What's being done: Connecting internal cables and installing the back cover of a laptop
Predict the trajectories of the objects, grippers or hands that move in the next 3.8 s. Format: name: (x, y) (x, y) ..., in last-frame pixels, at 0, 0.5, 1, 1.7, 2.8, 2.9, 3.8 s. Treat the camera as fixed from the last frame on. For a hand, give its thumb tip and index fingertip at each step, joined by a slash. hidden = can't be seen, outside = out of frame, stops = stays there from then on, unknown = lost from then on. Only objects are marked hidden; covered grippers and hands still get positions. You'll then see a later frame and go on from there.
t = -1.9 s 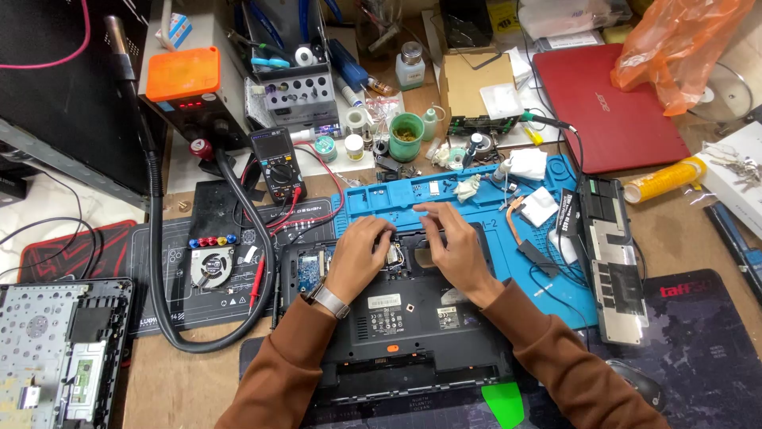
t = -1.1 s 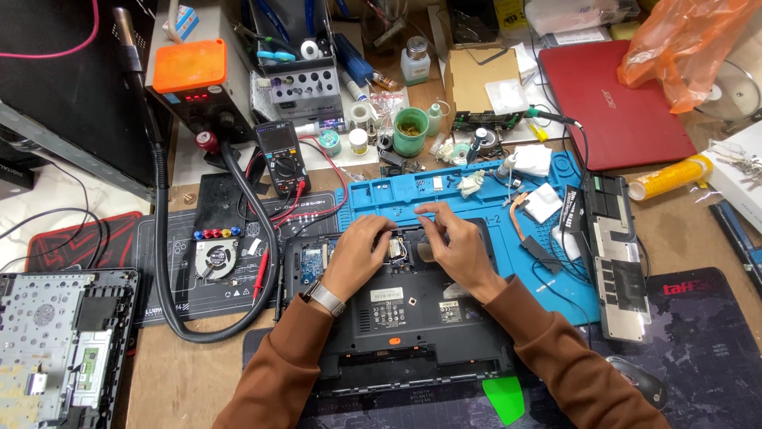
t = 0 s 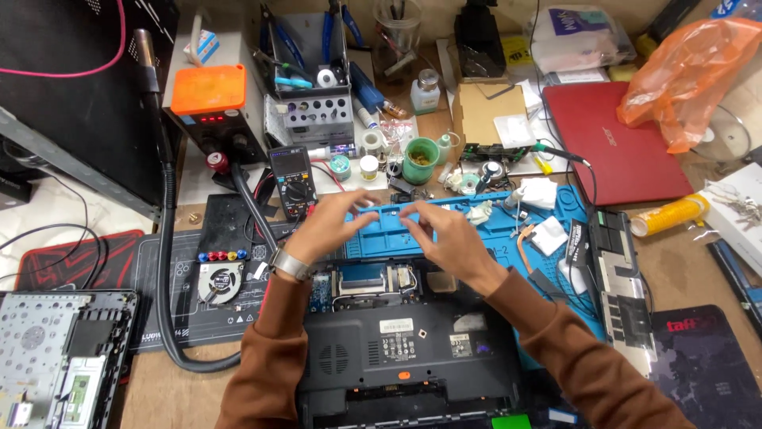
black metal tweezers: hidden hidden hidden hidden (397, 122) (414, 132) (446, 240)
left hand: (380, 214)/(380, 203) (367, 184)/(371, 171) (352, 169)/(357, 160) (350, 164)/(356, 158) (365, 173)/(368, 165) (370, 175)/(375, 165) (396, 269)/(404, 252)
right hand: (407, 223)/(402, 216) (378, 158)/(378, 154) (361, 122)/(359, 119) (365, 112)/(364, 109) (395, 119)/(396, 103) (409, 143)/(421, 108) (434, 248)/(428, 239)

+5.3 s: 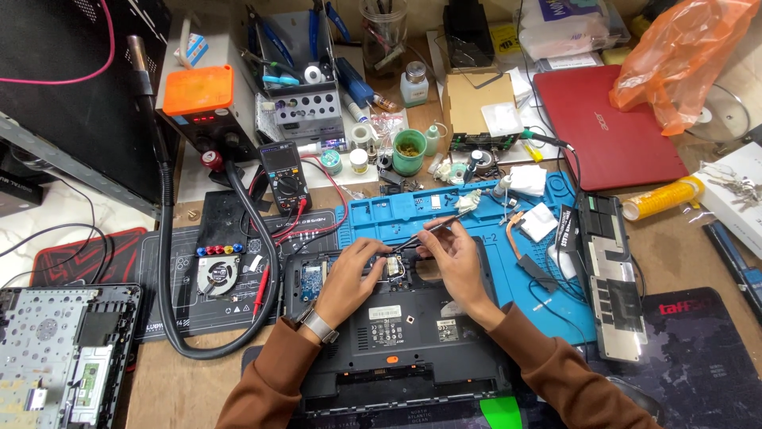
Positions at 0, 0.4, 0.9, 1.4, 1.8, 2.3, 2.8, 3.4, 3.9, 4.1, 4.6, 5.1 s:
left hand: (381, 261)/(391, 253) (381, 261)/(391, 252) (383, 262)/(394, 250) (390, 265)/(397, 254) (391, 264)/(389, 263) (388, 260)/(378, 265) (387, 258)/(375, 267) (386, 258)/(378, 264) (388, 263)/(388, 258) (390, 266)/(392, 260) (387, 264)/(392, 255) (387, 266)/(394, 262)

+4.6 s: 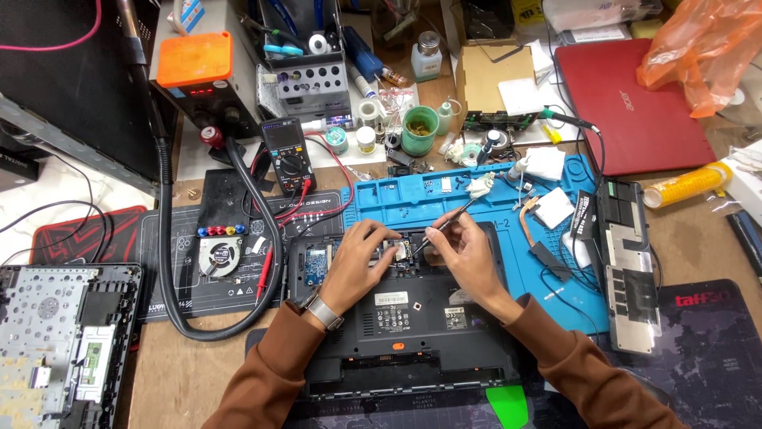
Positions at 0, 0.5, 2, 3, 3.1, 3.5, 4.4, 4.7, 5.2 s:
left hand: (394, 249)/(399, 240) (394, 251)/(401, 246) (396, 254)/(404, 247) (405, 238)/(408, 230) stops
right hand: (429, 231)/(431, 226) (426, 231)/(429, 226) (431, 227)/(434, 221) (431, 225)/(436, 220) (431, 224)/(435, 220) (430, 224)/(437, 220) (433, 221)/(439, 217) stops

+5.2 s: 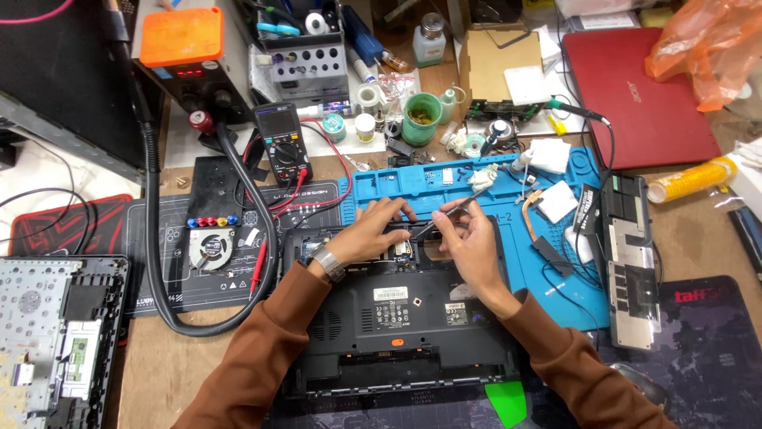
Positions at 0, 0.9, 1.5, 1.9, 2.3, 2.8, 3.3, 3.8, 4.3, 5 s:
left hand: (408, 236)/(411, 221) (408, 238)/(402, 240) (400, 239)/(392, 235) (402, 238)/(400, 222) stops

